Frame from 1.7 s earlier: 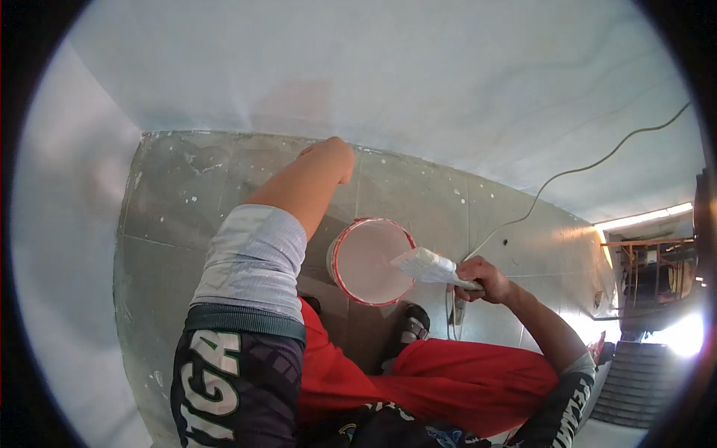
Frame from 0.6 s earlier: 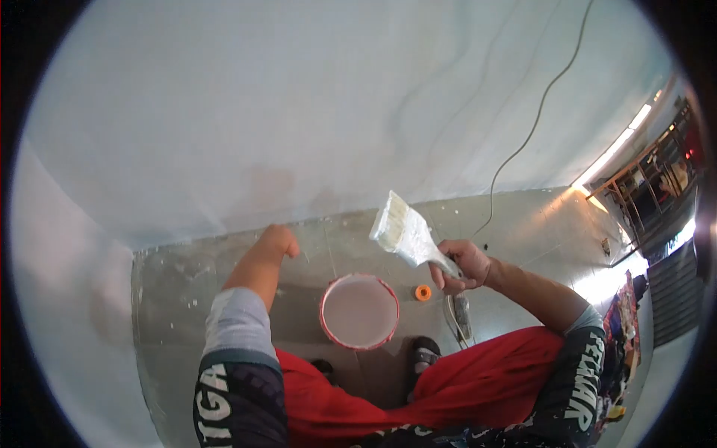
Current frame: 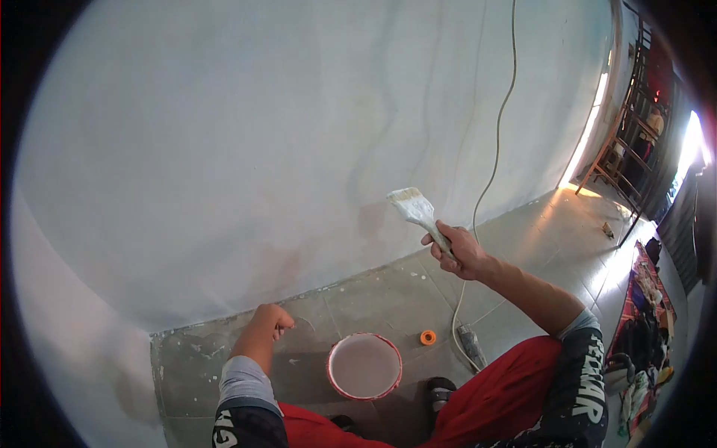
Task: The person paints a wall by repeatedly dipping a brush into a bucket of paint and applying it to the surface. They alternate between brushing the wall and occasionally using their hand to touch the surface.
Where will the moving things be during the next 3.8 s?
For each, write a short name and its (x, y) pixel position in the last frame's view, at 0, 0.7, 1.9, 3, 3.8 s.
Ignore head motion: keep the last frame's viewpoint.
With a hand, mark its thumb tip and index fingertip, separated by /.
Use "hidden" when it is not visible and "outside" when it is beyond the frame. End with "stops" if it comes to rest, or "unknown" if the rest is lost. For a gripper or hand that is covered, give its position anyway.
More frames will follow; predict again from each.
white paintbrush: (421, 216) (463, 21) (446, 36) (435, 32) outside
left hand: (292, 326)/(281, 332) (297, 329)/(289, 328) (330, 337)/(322, 336) (328, 337)/(321, 335) (368, 337)/(359, 342)
right hand: (440, 218)/(430, 241) (481, 22)/(474, 34) (468, 41)/(472, 46) (450, 44)/(457, 45) outside

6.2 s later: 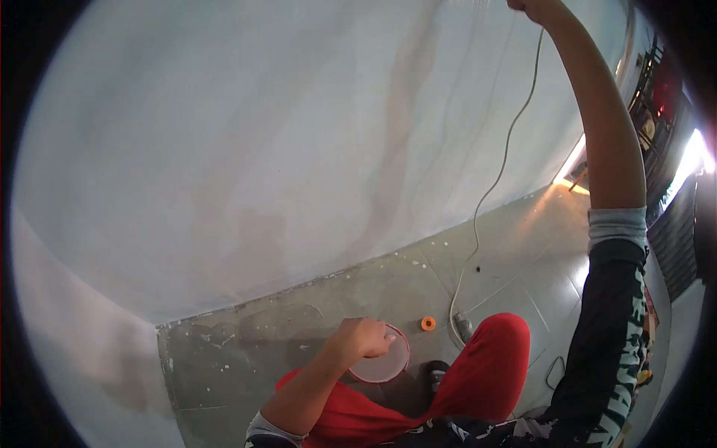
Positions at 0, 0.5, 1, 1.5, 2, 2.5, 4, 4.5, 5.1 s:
white paintbrush: hidden (399, 211) (457, 34) (390, 232) (441, 54) (375, 241) (362, 354) (385, 343) (409, 342)
left hand: (392, 337)/(375, 331) (400, 352)/(383, 343) (396, 348)/(376, 343) (404, 355)/(386, 347) (397, 352)/(378, 346) (396, 366)/(381, 360) (393, 398)/(385, 393) (388, 393)/(382, 388) (395, 408)/(384, 399)
right hand: outside (407, 216)/(411, 215) (459, 49)/(462, 49) (401, 234)/(403, 227) (432, 71)/(442, 67) (384, 243)/(389, 236) (378, 357)/(373, 352) (402, 327)/(408, 327) (419, 329)/(428, 336)

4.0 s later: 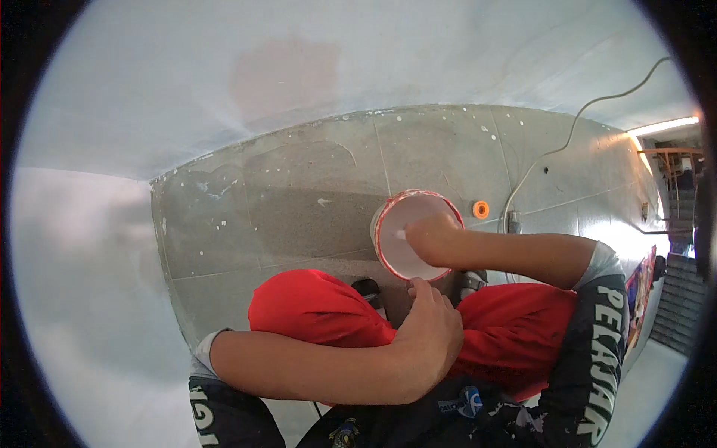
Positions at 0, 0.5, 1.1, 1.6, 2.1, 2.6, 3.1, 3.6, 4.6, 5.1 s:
white paintbrush: (402, 234) (441, 231) (474, 242) (575, 70) hidden (576, 46) hidden (556, 62) (593, 9) (617, 11)
left hand: (438, 329)/(428, 316) (435, 320)/(427, 307) (434, 340)/(424, 323) (454, 322)/(437, 305) (469, 297)/(439, 284) (461, 285)/(429, 275) (457, 280)/(430, 268) (452, 281)/(420, 268) (453, 261)/(422, 251) (442, 278)/(414, 264)
right hand: (422, 245)/(417, 234) (471, 215)/(476, 218) (493, 228)/(498, 242) (591, 100)/(579, 114) unknown

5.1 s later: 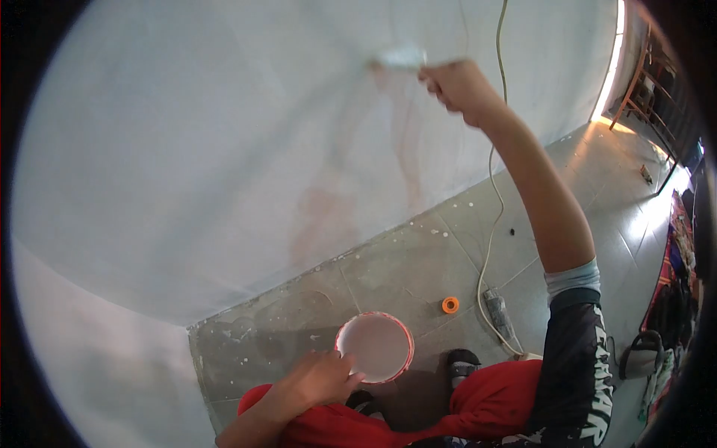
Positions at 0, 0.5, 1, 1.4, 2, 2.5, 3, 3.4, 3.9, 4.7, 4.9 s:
white paintbrush: (404, 59) (403, 137) (445, 79) (444, 87) (456, 58) (455, 125) (469, 26) (461, 165) (433, 215) (442, 212) (434, 182)
left hand: (361, 373)/(342, 366) (363, 367)/(343, 361) (367, 365)/(346, 359) (367, 358)/(350, 352) (367, 363)/(347, 359) (365, 359)/(348, 353) (363, 359)/(343, 352) (361, 360)/(341, 352) (353, 361)/(336, 355) (326, 389)/(310, 383) (304, 418)/(294, 421)
right hand: (422, 73)/(427, 85) (416, 153)/(419, 160) (456, 87)/(461, 99) (454, 104)/(453, 111) (468, 66)/(475, 82) (468, 132)/(467, 147) (476, 43)/(469, 55) (472, 167)/(472, 182) (446, 213)/(456, 227) (448, 218)/(453, 227) (442, 184)/(446, 192)

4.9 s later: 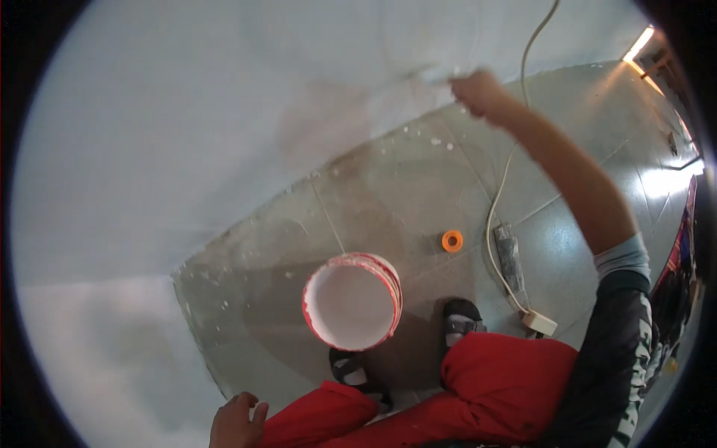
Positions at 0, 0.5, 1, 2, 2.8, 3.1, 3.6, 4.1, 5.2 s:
white paintbrush: (437, 77) (445, 49) (445, 157) (473, 116) (471, 111) (461, 111) (469, 120) (464, 121) (365, 255)
left hand: (268, 407)/(260, 405) (282, 421)/(277, 424) (283, 409)/(277, 410) (279, 396)/(273, 396) (282, 396)/(275, 398) (281, 394)/(273, 395) (280, 394)/(273, 395) (278, 393)/(271, 393) (343, 330)/(339, 282)
right hand: (449, 81)/(455, 93) (451, 65)/(449, 64) (455, 165)/(463, 183) (478, 121)/(481, 134) (476, 118)/(478, 131) (466, 118)/(469, 129) (476, 130)/(481, 142) (473, 130)/(477, 143) (396, 252)/(418, 274)

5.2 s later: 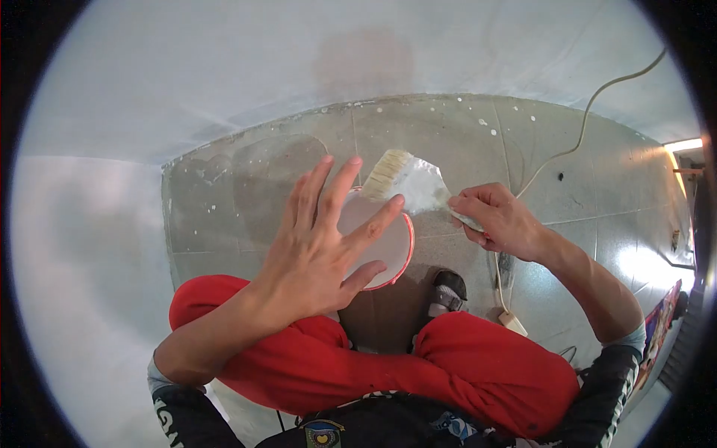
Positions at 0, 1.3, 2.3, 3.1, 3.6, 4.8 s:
white paintbrush: (419, 187) (409, 194) (397, 209) (398, 209) (425, 172) (405, 180)
left hand: (373, 257)/(399, 200) (376, 257)/(372, 174) (397, 287)/(407, 205) (376, 255)/(365, 166) (343, 229)/(315, 146) (373, 255)/(374, 172)
right hand: (454, 194)/(461, 224) (452, 205)/(463, 235) (439, 226)/(448, 240) (448, 227)/(458, 233) (470, 206)/(479, 206) (448, 219)/(463, 197)

